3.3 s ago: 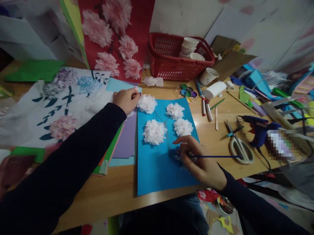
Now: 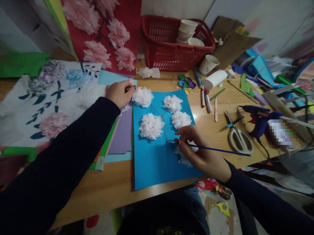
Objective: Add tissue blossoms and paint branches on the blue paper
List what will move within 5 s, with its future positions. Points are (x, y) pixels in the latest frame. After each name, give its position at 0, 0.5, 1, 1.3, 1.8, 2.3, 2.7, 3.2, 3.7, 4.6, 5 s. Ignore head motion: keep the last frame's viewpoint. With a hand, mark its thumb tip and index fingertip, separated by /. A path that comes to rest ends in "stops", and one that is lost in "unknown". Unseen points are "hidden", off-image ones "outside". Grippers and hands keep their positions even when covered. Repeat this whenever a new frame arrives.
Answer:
thin blue paintbrush: (210, 148) (204, 144) (198, 136) (197, 135) (195, 131) (193, 122) (189, 115) (189, 112) (189, 112) (185, 108) (210, 103)
right hand: (182, 142)/(178, 137) (178, 140)/(175, 136) (174, 131)/(172, 128) (175, 129)/(173, 125) (175, 128)/(173, 125) (172, 119)/(171, 117) (171, 112)/(170, 111) (173, 108)/(172, 106) (174, 108)/(172, 107) (168, 106)/(166, 105) (185, 105)/(182, 100)

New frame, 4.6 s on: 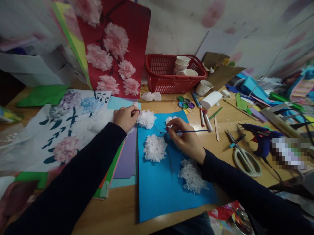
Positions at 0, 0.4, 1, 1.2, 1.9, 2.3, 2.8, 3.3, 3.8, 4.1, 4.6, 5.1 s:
thin blue paintbrush: (185, 131) (207, 127) (211, 94) (209, 93) (216, 94) (192, 127) (186, 127) (186, 126) (185, 125) (185, 122) (187, 122) (188, 123)
right hand: (169, 129)/(167, 128) (185, 128)/(182, 124) (195, 94)/(195, 94) (193, 95)/(195, 94) (196, 92)/(198, 100) (174, 126)/(176, 135) (169, 126)/(173, 135) (172, 125)/(175, 133) (169, 125)/(173, 133) (171, 125)/(176, 134) (172, 125)/(176, 134) (174, 123)/(176, 133)

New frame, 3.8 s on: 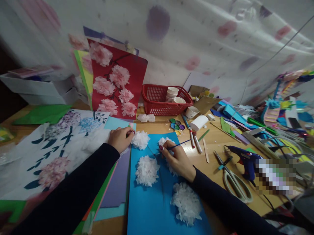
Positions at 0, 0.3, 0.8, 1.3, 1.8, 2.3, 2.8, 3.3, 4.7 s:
thin blue paintbrush: (175, 146) (175, 144) (176, 144) (178, 145) (178, 144) (179, 147) (180, 149) (178, 153) (185, 158)
right hand: (161, 146)/(165, 154) (163, 146)/(167, 155) (163, 146)/(168, 155) (165, 145)/(167, 154) (166, 145)/(168, 153) (166, 148)/(169, 157) (166, 151)/(170, 160) (165, 153)/(170, 163) (171, 160)/(173, 172)

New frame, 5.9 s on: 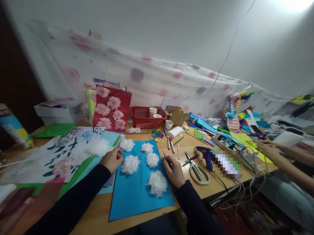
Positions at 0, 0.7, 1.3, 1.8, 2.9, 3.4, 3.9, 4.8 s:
thin blue paintbrush: (168, 163) (168, 162) (169, 160) (170, 159) (169, 127) hidden hidden (166, 151)
left hand: (121, 157)/(121, 156) (123, 155)/(118, 162) stops
right hand: (163, 160)/(162, 162) (164, 162)/(163, 162) (164, 162)/(163, 162) (167, 158)/(164, 159) (163, 126)/(165, 125) unknown

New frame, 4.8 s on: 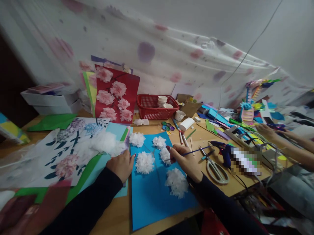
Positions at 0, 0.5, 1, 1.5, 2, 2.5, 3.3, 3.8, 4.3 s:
thin blue paintbrush: (189, 153) (177, 153) (173, 155) (190, 147) (176, 154) (174, 158) (174, 158) (175, 158) (183, 154)
left hand: (133, 155)/(128, 159) (133, 155)/(127, 158) (132, 154)/(127, 158) (154, 165)/(155, 159) (148, 159)/(150, 161) (147, 159)/(150, 160) (148, 158)/(150, 160) (147, 158)/(149, 158) (145, 157)/(149, 158)
right hand: (168, 147)/(174, 160) (159, 148)/(164, 159) (159, 149)/(164, 161) (171, 136)/(171, 148) (159, 149)/(164, 160) (157, 152)/(163, 163) (157, 153)/(164, 165) (157, 152)/(163, 164) (166, 147)/(168, 161)

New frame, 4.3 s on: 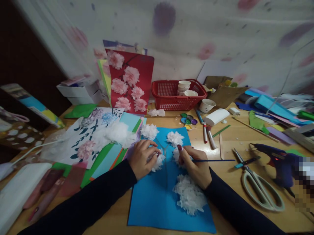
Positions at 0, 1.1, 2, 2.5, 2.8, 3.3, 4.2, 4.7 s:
thin blue paintbrush: (204, 161) (206, 109) (221, 129) (210, 179) (209, 177) (206, 178) (206, 180) (204, 175)
blue paper with white tissue blossoms: (168, 174) (168, 174) (170, 176) (173, 179) stops
left hand: (154, 155)/(160, 156) (149, 146)/(151, 144) (161, 179)/(163, 154) (163, 201)/(169, 163) (163, 201)/(169, 163) (163, 201)/(169, 164) (165, 193)/(169, 164) (164, 195)/(169, 164)
right hand: (179, 148)/(182, 165) (194, 108)/(195, 112) (198, 115)/(194, 127) (189, 154)/(184, 166) (190, 155)/(185, 167) (189, 156)/(184, 166) (185, 159)/(182, 173) (187, 154)/(184, 165)

